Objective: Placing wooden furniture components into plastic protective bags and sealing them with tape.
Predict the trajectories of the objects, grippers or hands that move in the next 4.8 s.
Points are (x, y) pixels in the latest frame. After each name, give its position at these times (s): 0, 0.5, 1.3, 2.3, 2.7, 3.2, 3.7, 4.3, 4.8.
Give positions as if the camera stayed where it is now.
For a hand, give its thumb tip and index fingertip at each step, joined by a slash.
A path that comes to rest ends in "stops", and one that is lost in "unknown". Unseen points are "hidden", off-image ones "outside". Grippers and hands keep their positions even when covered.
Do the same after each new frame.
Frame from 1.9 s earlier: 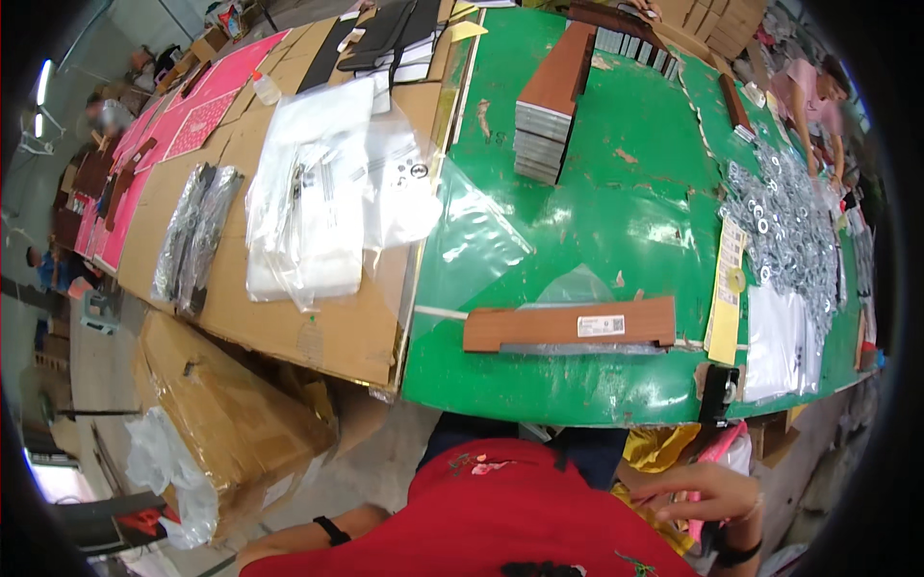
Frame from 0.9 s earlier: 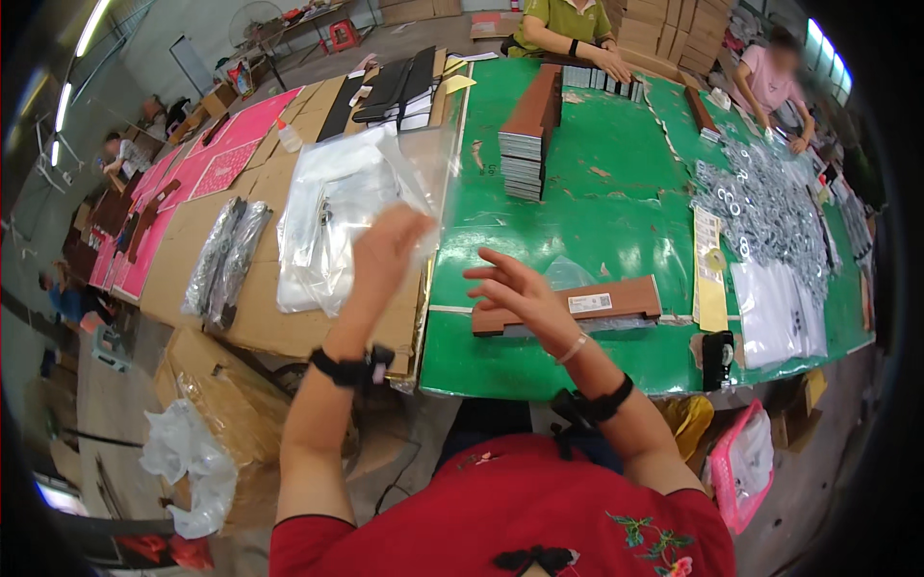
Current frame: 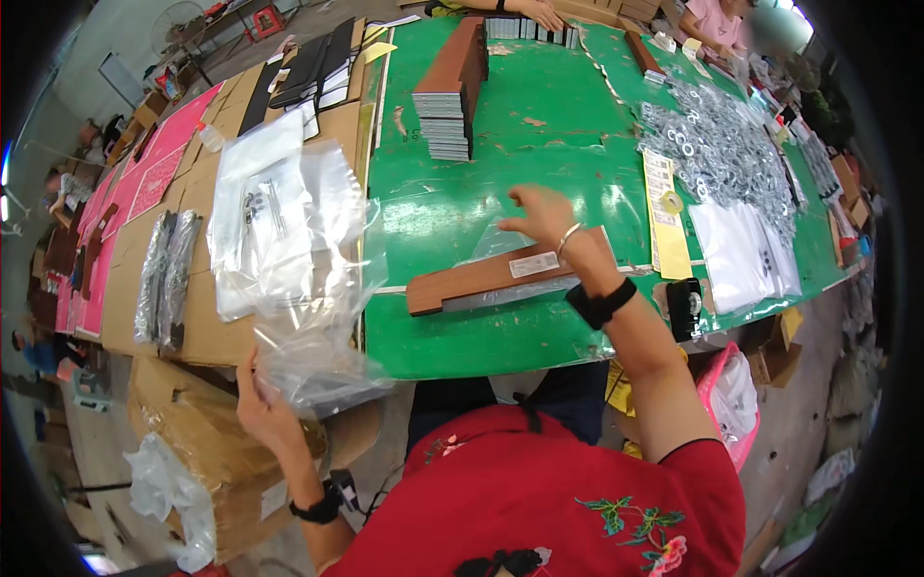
brown wooden panel bundle with white label: (508, 273) (509, 275) (496, 279) (586, 280) (541, 342) (533, 338) (502, 287) (496, 216) (565, 205)
clear plastic bag: (318, 325) (434, 368) (490, 344) (378, 212) (460, 238) (364, 227) (473, 221) (468, 188) (570, 157)
left hand: (273, 369)/(266, 349) (510, 307)/(510, 332) (511, 268)/(528, 288) (342, 184)/(329, 152) (414, 219)/(413, 188) (428, 244)/(432, 218) (504, 250)/(499, 231) (522, 269)/(538, 244) (520, 295)/(550, 262)
right hand: (493, 228)/(503, 195) (516, 248)/(516, 242) (526, 271)/(526, 247) (608, 323)/(592, 266) (550, 356)/(542, 321) (514, 338)/(505, 319) (478, 286)/(478, 269) (486, 253)/(485, 221) (544, 243)/(556, 217)

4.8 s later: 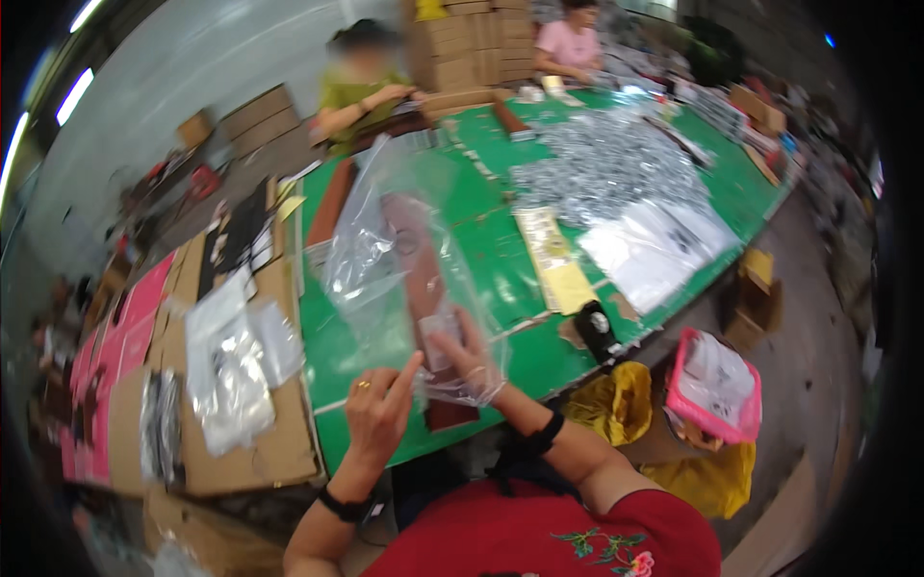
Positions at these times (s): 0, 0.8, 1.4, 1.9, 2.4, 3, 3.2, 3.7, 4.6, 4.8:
brown wooden panel bundle with white label: (427, 303) (411, 314) (418, 351) (363, 351) (372, 365) (376, 366) (376, 366) (376, 366) (378, 329) (397, 359)
clear plastic bag: (404, 267) (384, 287) (390, 359) (387, 366) (400, 375) (397, 377) (410, 382) (408, 389) (392, 323) (417, 374)
left hand: (413, 387)/(420, 354) (415, 368)/(387, 325) (450, 415)/(430, 382) (408, 365)/(402, 351) (389, 378)/(411, 376) (345, 434)/(345, 407) (344, 446)/(351, 420) (307, 434)/(311, 416) (289, 362)/(301, 365) (343, 408)/(341, 412)
right hand: (432, 339)/(444, 311) (436, 378)/(442, 330) (445, 412)/(443, 352) (466, 392)/(449, 350) (514, 314)/(515, 300) (506, 361)/(506, 357) (546, 351)/(543, 343) (513, 378)/(521, 373) (487, 233)/(491, 248) (508, 337)/(519, 340)

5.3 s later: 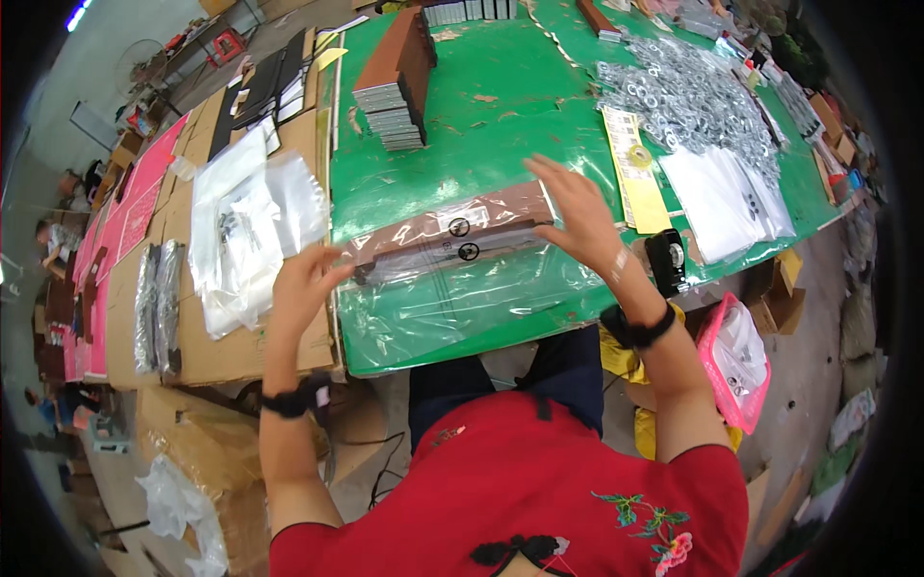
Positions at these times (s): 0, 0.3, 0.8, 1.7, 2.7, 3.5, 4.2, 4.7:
clear plastic bag: (462, 271) (462, 269) (459, 262) (472, 272) (474, 263) (479, 259) (475, 261) (468, 266)
small packet of metal hardware: hidden hidden hidden (664, 162) (596, 234) (561, 233) hidden hidden
left hand: (358, 296)/(350, 248) (387, 283)/(380, 220) (378, 280)/(371, 224) (528, 309)/(541, 271) (589, 233)/(590, 228) (550, 247)/(556, 235) (549, 282)/(564, 260) (554, 285)/(574, 263)
right hand: (544, 230)/(540, 174) (534, 238)/(499, 193) (515, 242)/(497, 186) (656, 163)/(668, 159) (591, 224)/(590, 217) (589, 213)/(567, 204) (576, 232)/(565, 218) (579, 239)/(571, 208)

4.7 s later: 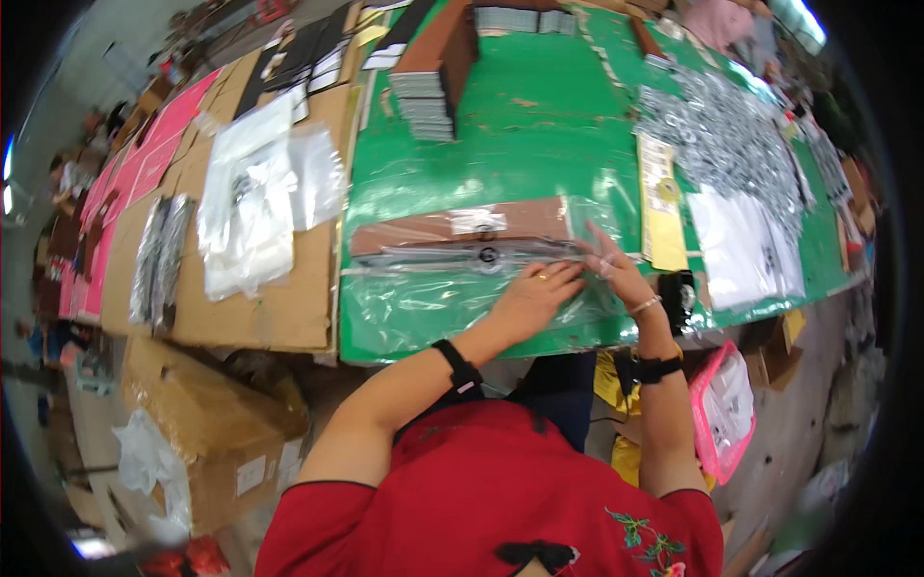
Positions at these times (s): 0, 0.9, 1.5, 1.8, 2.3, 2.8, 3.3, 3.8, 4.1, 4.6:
left hand: (557, 302)/(581, 282) (563, 290)/(581, 272) (556, 285)/(579, 265) (556, 285)/(579, 264) (576, 258)/(584, 237) (571, 246)/(576, 231) (576, 245)/(585, 207) (549, 241)/(552, 218) (549, 240)/(550, 210) (528, 218)/(544, 177)
right hand: (590, 259)/(587, 226) (602, 287)/(620, 255) (599, 222)/(622, 187) (572, 209)/(582, 188) (591, 197)/(592, 191) (598, 197)/(599, 197) (604, 208)/(603, 211) (597, 199)/(594, 197) (555, 206)/(555, 205) (524, 238)/(529, 227)

